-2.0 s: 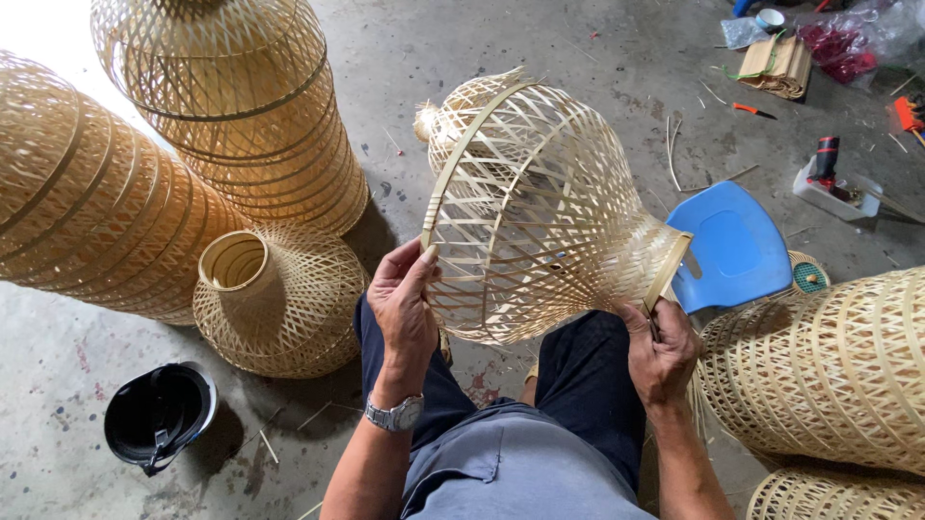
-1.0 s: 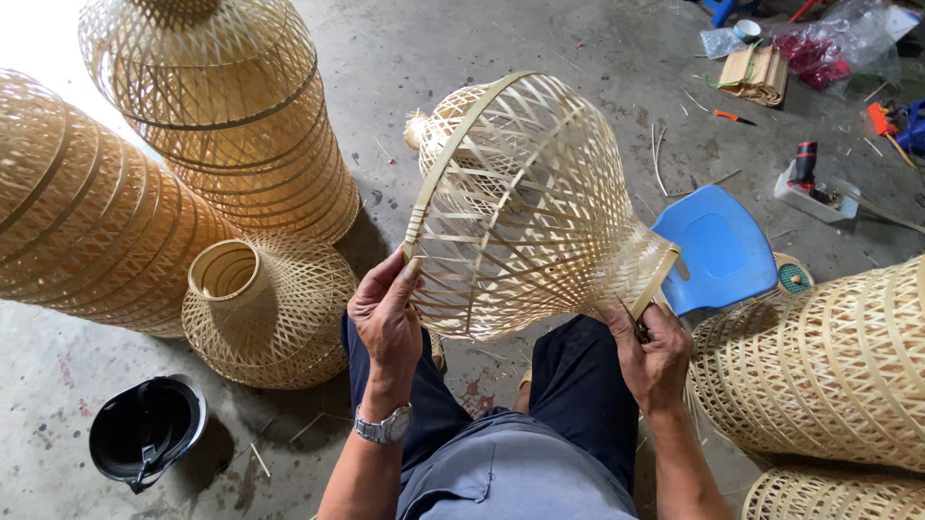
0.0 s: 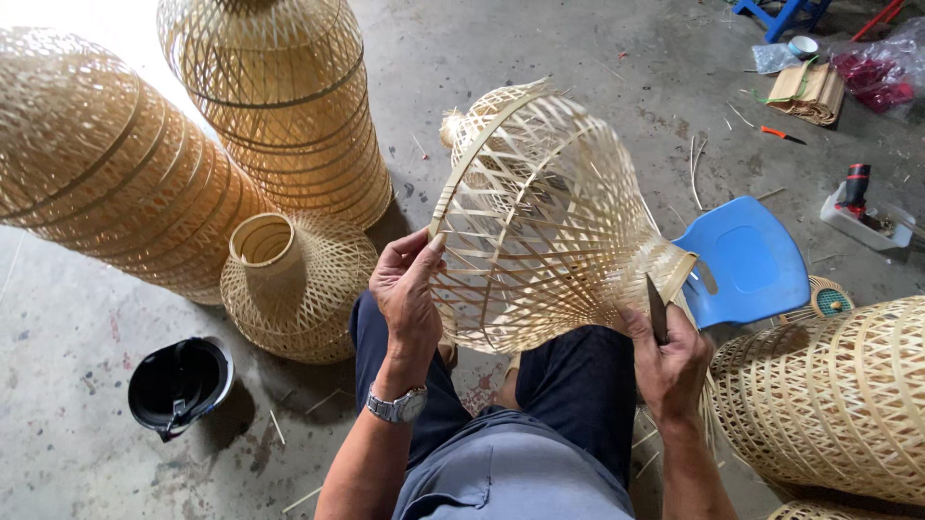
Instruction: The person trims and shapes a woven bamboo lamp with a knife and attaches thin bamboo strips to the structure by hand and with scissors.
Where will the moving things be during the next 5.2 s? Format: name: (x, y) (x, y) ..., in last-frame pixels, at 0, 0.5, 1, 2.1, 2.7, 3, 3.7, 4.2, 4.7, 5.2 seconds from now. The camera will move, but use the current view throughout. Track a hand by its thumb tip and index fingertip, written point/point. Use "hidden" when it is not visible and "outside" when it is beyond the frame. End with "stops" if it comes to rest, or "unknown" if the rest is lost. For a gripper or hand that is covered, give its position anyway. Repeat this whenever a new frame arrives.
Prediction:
bell-shaped woven bamboo lampshade: (549, 231) (544, 230) (539, 206) (471, 160) (482, 190) (447, 216) (435, 244) (440, 244) (447, 237) (450, 239)
dark-bladed knife: (658, 315) (639, 289) (607, 285) (637, 338) (623, 274) (619, 288) stops
bundle of thin bamboo strips: (705, 390) (705, 390) (705, 390) (705, 390) (705, 390) (705, 390) (668, 200) (674, 198) (653, 236) (647, 257)
left hand: (433, 243)/(427, 230) (419, 250)/(427, 228) (411, 239)/(420, 223) (401, 184)/(402, 181) (408, 205)/(409, 203) (360, 236)/(362, 237) (344, 251)/(345, 253) (352, 259)/(354, 260) (367, 234)/(369, 231) (373, 229)/(377, 229)
right hand: (627, 306)/(638, 303) (621, 295)/(632, 306) (618, 291)/(632, 283) (631, 347)/(654, 329) (606, 315)/(620, 299) (621, 287)/(625, 287) (631, 263)/(628, 253) (635, 243)/(634, 247) (643, 266)/(644, 258) (638, 275)/(638, 274)

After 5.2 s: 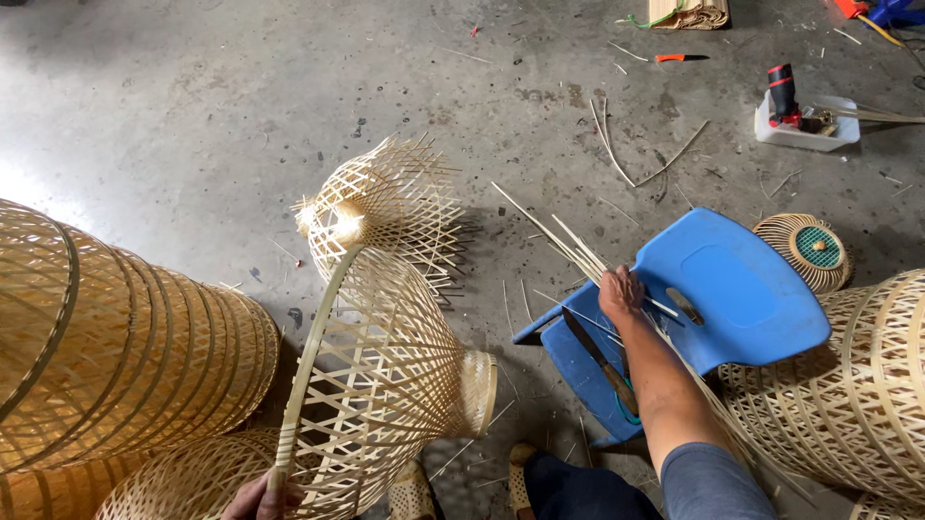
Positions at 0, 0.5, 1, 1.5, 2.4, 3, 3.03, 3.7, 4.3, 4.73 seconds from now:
bell-shaped woven bamboo lampshade: (379, 384) (379, 389) (382, 369) (381, 366) (458, 459) outside outside outside outside outside
bundle of thin bamboo strips: (613, 289) (611, 291) (612, 287) (658, 388) stops
single thin bamboo strip: hidden hidden hidden (666, 296) outside outside outside outside outside outside
left hand: (272, 445)/(280, 431) (282, 443)/(294, 432) (294, 438)/(299, 420) (280, 442)/(281, 422) (270, 506)/(315, 463) outside outside outside outside/(273, 497) outside/(299, 468)
right hand: (606, 281)/(605, 277) (604, 285)/(602, 277) (612, 274)/(611, 279) (660, 280)/(649, 274) outside outside outside outside outside outside

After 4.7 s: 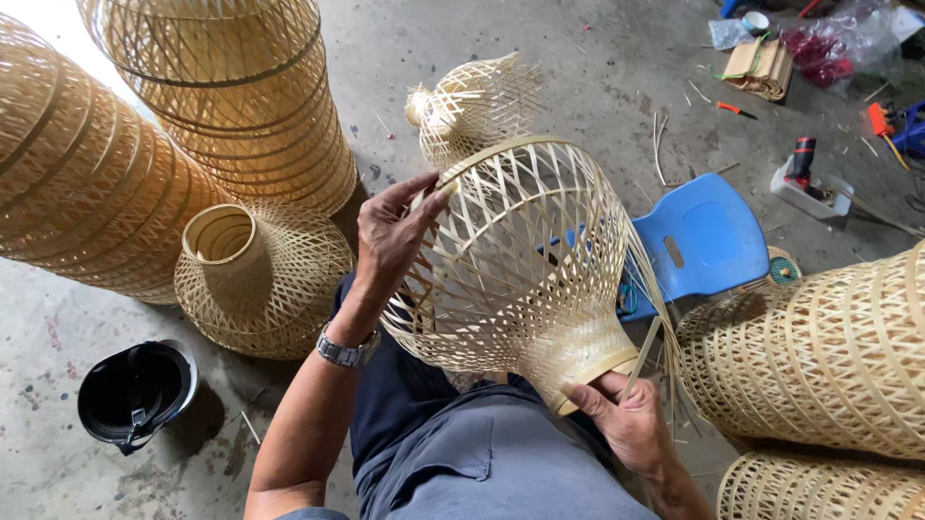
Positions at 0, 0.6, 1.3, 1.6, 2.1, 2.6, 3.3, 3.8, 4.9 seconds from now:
bell-shaped woven bamboo lampshade: (517, 272) (512, 286) (521, 285) (513, 280) (506, 278) (512, 278) (508, 276) (508, 278) (497, 280)
single thin bamboo strip: (640, 358) (728, 359) (566, 272) (576, 291) (565, 300) (552, 296) (548, 288) (537, 290) (530, 292)
left hand: (439, 194)/(436, 172) (430, 191)/(436, 178) (472, 237)/(418, 164) (465, 236)/(422, 171) (467, 230)/(415, 167) (466, 230)/(419, 161) (475, 245)/(418, 170) (480, 248)/(423, 172) (489, 267)/(423, 179)
right hand: (572, 391)/(562, 383) (716, 394)/(642, 399) (600, 313)/(579, 293) (595, 305)/(582, 292) (585, 310)/(581, 306) (577, 313)/(569, 311) (568, 301)/(563, 307) (553, 303)/(555, 312) (547, 303)/(551, 318)

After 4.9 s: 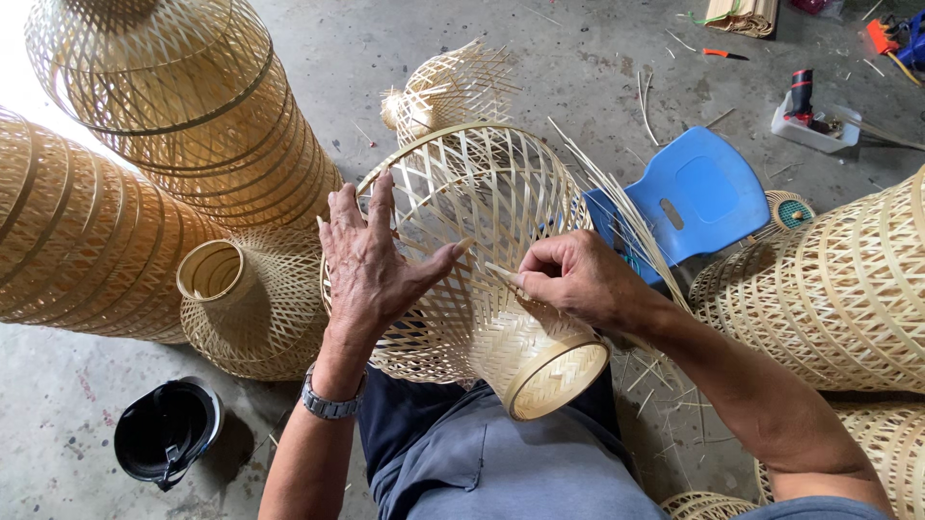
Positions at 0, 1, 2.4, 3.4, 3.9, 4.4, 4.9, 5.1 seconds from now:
single thin bamboo strip: (502, 273) (504, 276) (502, 282) (515, 289) (503, 285) (498, 284) stops
left hand: (459, 254)/(380, 175) (457, 253)/(379, 177) (458, 281)/(380, 179) (422, 243)/(384, 186) (421, 242)/(382, 185) (437, 260)/(376, 185) stops
right hand: (519, 282)/(526, 296) (520, 286)/(521, 289) (532, 301)/(531, 294) (538, 304)/(532, 297) (524, 297)/(520, 288) (523, 290)/(518, 283) stops

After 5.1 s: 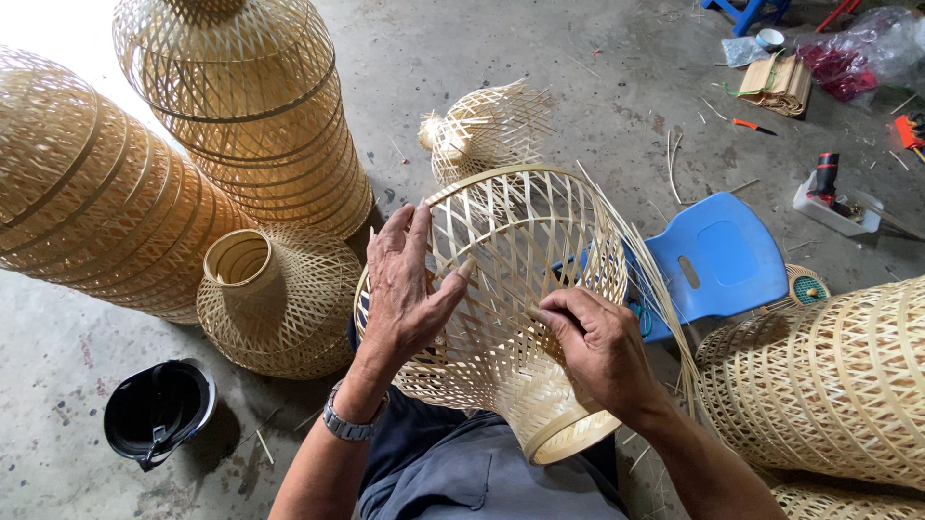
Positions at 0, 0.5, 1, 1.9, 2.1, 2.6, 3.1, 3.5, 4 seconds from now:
single thin bamboo strip: (520, 303) (534, 310) (530, 310) (504, 286) (488, 284) (480, 289) (480, 290) (480, 287) (489, 288)
left hand: (465, 272)/(420, 205) (465, 270)/(419, 204) (461, 263)/(422, 204) (463, 264)/(425, 206) (463, 264)/(425, 206) (461, 265)/(427, 221) (468, 266)/(447, 245) (465, 266)/(448, 247) (478, 260)/(463, 253)
right hand: (544, 316)/(543, 308) (553, 325)/(555, 324) (548, 321)/(551, 321) (529, 303)/(523, 278) (508, 293)/(491, 256) (505, 288)/(480, 253) (508, 291)/(484, 251) (507, 292)/(483, 250) (504, 285)/(491, 249)

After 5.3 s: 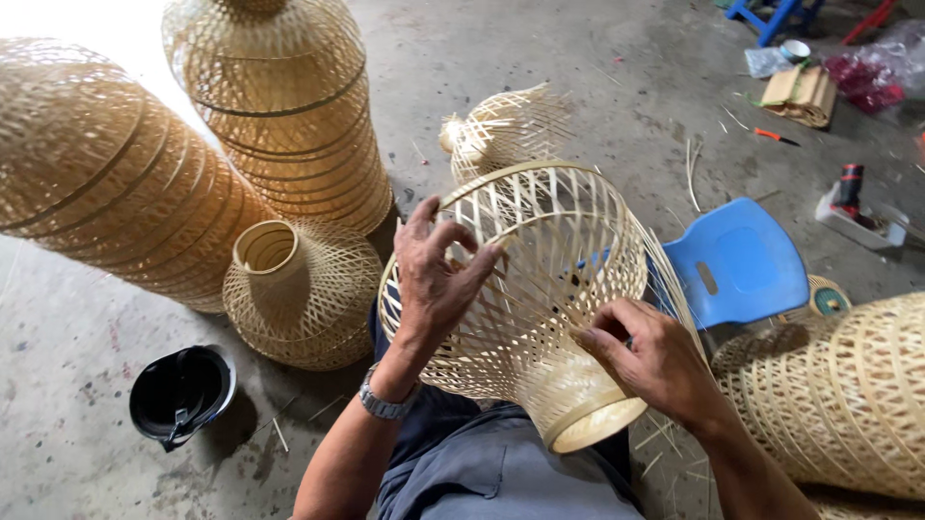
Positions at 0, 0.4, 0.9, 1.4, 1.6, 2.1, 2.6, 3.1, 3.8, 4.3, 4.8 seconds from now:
single thin bamboo strip: (561, 326) (569, 325) (564, 317) (555, 315) (556, 311) (557, 311) (510, 273) (498, 273) (522, 277) (544, 318) (555, 313)
left hand: (499, 253)/(473, 249) (502, 256)/(473, 247) (501, 255)/(473, 248) (486, 251)/(466, 242) (465, 229)/(444, 194) (471, 233)/(461, 199) (476, 236)/(466, 201) (477, 239)/(466, 205) (475, 240)/(466, 203) (472, 243)/(464, 208) (479, 245)/(471, 210)
right hand: (583, 335)/(600, 331) (589, 338)/(587, 342) (581, 330)/(577, 345) (575, 327)/(574, 335) (576, 327)/(575, 337) (573, 324)/(573, 331) (527, 270)/(526, 263) (502, 275)/(511, 260) (536, 275)/(542, 271) (558, 323)/(575, 320) (570, 321)/(576, 329)

